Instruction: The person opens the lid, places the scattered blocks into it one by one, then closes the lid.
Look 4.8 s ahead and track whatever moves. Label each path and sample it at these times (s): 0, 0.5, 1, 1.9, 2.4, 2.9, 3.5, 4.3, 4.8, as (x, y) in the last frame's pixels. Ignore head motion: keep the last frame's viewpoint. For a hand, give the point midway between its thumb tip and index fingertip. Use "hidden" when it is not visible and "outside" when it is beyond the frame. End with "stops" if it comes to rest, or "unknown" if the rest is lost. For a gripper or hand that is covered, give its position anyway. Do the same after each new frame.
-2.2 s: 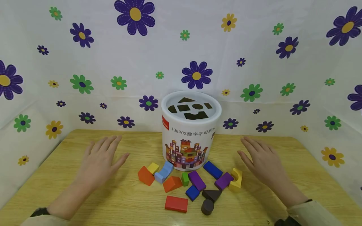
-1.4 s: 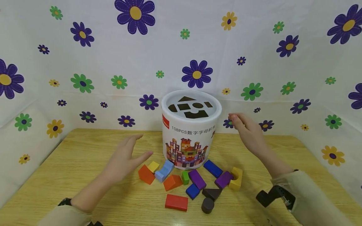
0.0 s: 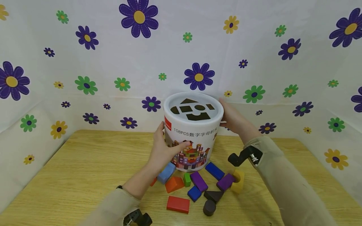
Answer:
white printed toy bucket: (191, 137) (191, 138) (191, 138) (192, 139) (192, 138) (192, 139) (189, 137) (156, 128) (120, 130)
white shape-sorter lid: (194, 109) (194, 109) (194, 109) (194, 109) (194, 109) (194, 110) (191, 108) (156, 97) (118, 99)
left hand: (181, 129) (179, 129) (179, 130) (181, 130) (181, 130) (180, 129) (180, 126) (144, 117) (107, 121)
right hand: (214, 102) (212, 114) (213, 110) (218, 92) (214, 90) (212, 91) (212, 88) (178, 81) (141, 86)

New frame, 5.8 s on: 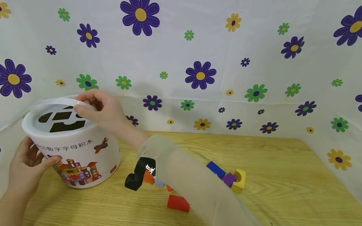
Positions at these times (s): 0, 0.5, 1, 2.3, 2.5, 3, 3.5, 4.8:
left hand: (56, 141) (56, 144) (57, 144) (58, 146) (58, 146) (41, 138) (39, 129) (54, 126)
right hand: (83, 104) (86, 108) (97, 102) (116, 122) (117, 124) (113, 116) (91, 123) (89, 124)

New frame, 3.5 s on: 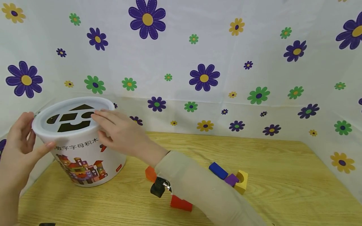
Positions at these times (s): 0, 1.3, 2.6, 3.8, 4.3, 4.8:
white shape-sorter lid: (74, 117) (74, 117) (75, 117) (83, 85) (106, 81) (133, 95)
left hand: (49, 128) (64, 125) (68, 126) (67, 123) (62, 121) (62, 120)
right hand: (99, 122) (97, 123) (94, 123) (107, 110) (133, 100) (155, 101)

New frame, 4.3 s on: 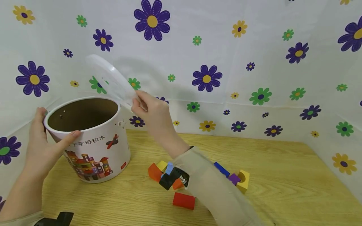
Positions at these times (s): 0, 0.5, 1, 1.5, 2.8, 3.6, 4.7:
white shape-sorter lid: (112, 82) (137, 95) (155, 108) (168, 118) (207, 146) (230, 150) (267, 157)
right hand: (138, 100) (159, 101) (182, 109) (196, 117) (232, 140) (255, 146) (293, 159)

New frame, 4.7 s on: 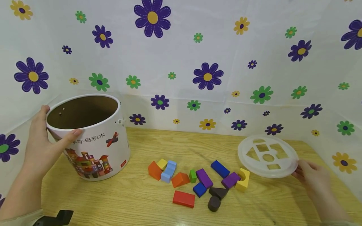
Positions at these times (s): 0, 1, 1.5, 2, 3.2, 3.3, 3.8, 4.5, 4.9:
white shape-sorter lid: (268, 156) (278, 166) (277, 167) stops
yellow arch block: (244, 180) (244, 180) (244, 180) (244, 180) (244, 180) (243, 180) (243, 179) (240, 166) (224, 155)
right hand: (293, 159) (301, 169) unknown

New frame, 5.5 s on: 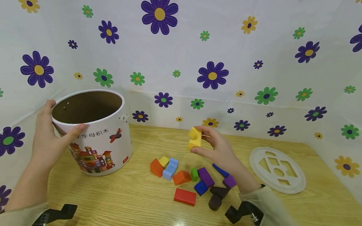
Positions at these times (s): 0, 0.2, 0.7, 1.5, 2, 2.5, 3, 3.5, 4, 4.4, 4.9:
yellow arch block: (195, 139) (185, 135) (157, 131) (116, 109) (106, 106) (103, 110) (102, 110) hidden hidden hidden hidden
right hand: (194, 138) (184, 134) (157, 130) (117, 108) (106, 105) (106, 107) (106, 107) (106, 107) (119, 115) (137, 130) (144, 156)

